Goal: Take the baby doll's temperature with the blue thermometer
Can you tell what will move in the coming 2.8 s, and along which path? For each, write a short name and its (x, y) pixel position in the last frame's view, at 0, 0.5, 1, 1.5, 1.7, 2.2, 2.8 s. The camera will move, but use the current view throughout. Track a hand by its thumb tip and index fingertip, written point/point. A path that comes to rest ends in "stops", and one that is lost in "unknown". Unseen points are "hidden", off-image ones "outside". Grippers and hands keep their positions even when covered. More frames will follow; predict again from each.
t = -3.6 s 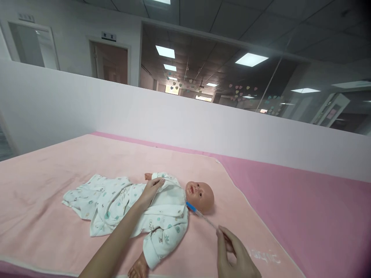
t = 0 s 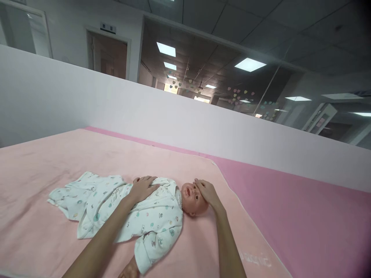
right hand: (196, 179)/(193, 187) (195, 186)/(190, 187) (198, 186)/(192, 185) (200, 185)/(201, 174) (200, 185)/(195, 179) (201, 184)/(199, 176) (200, 184)/(198, 177)

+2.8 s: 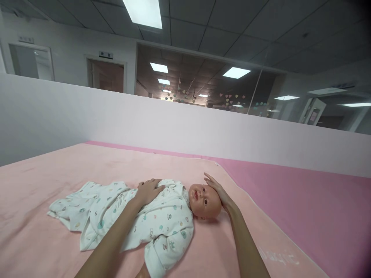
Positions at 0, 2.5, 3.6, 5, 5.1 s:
left hand: (164, 185)/(163, 181) (163, 184)/(161, 180) (176, 197)/(175, 201) (172, 194)/(174, 196) (171, 193)/(174, 196)
right hand: (207, 181)/(203, 174) (183, 191)/(183, 175) (182, 189)/(178, 195) (198, 178)/(196, 174) (198, 178)/(196, 175)

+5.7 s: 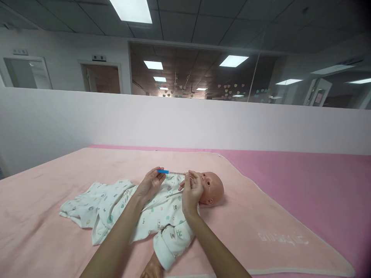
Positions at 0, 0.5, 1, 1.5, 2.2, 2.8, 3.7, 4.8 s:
blue-capped thermometer: (173, 173) (173, 173) (174, 174) (170, 173) (174, 176) (204, 188) hidden (221, 227)
left hand: (159, 171)/(158, 168) (158, 170)/(156, 167) (158, 171)/(157, 163) (156, 171)/(158, 160) (163, 172)/(163, 165) unknown
right hand: (188, 174)/(189, 172) (187, 177)/(188, 173) (187, 178)/(186, 175) (184, 179)/(180, 176) (169, 169)/(167, 176) (182, 160)/(180, 161) unknown

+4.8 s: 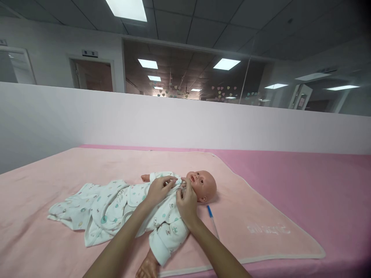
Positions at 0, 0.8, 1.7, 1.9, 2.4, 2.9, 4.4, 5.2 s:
left hand: (175, 181)/(178, 180) (176, 186)/(181, 184) (175, 189)/(177, 191) (175, 188)/(177, 190) (177, 189)/(177, 192) (177, 184)/(181, 183) (177, 187)/(178, 187) (176, 189)/(177, 188)
right hand: (182, 189)/(181, 179) (183, 186)/(179, 183) (183, 188)/(178, 187) (183, 188)/(177, 189) (183, 189)/(177, 189) (181, 187)/(178, 186) stops

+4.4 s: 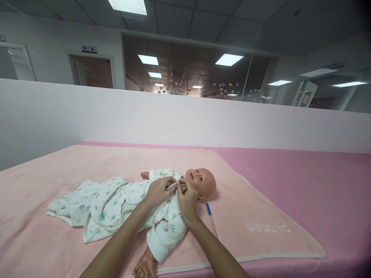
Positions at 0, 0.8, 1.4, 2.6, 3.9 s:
left hand: (176, 185)/(177, 184) (175, 187)/(176, 186) (174, 182)/(179, 184) (163, 195)/(163, 191) (162, 190)/(163, 192)
right hand: (180, 184)/(177, 183) (181, 184)/(178, 183) (181, 183)/(179, 181) (170, 190)/(165, 189) (167, 189)/(166, 189)

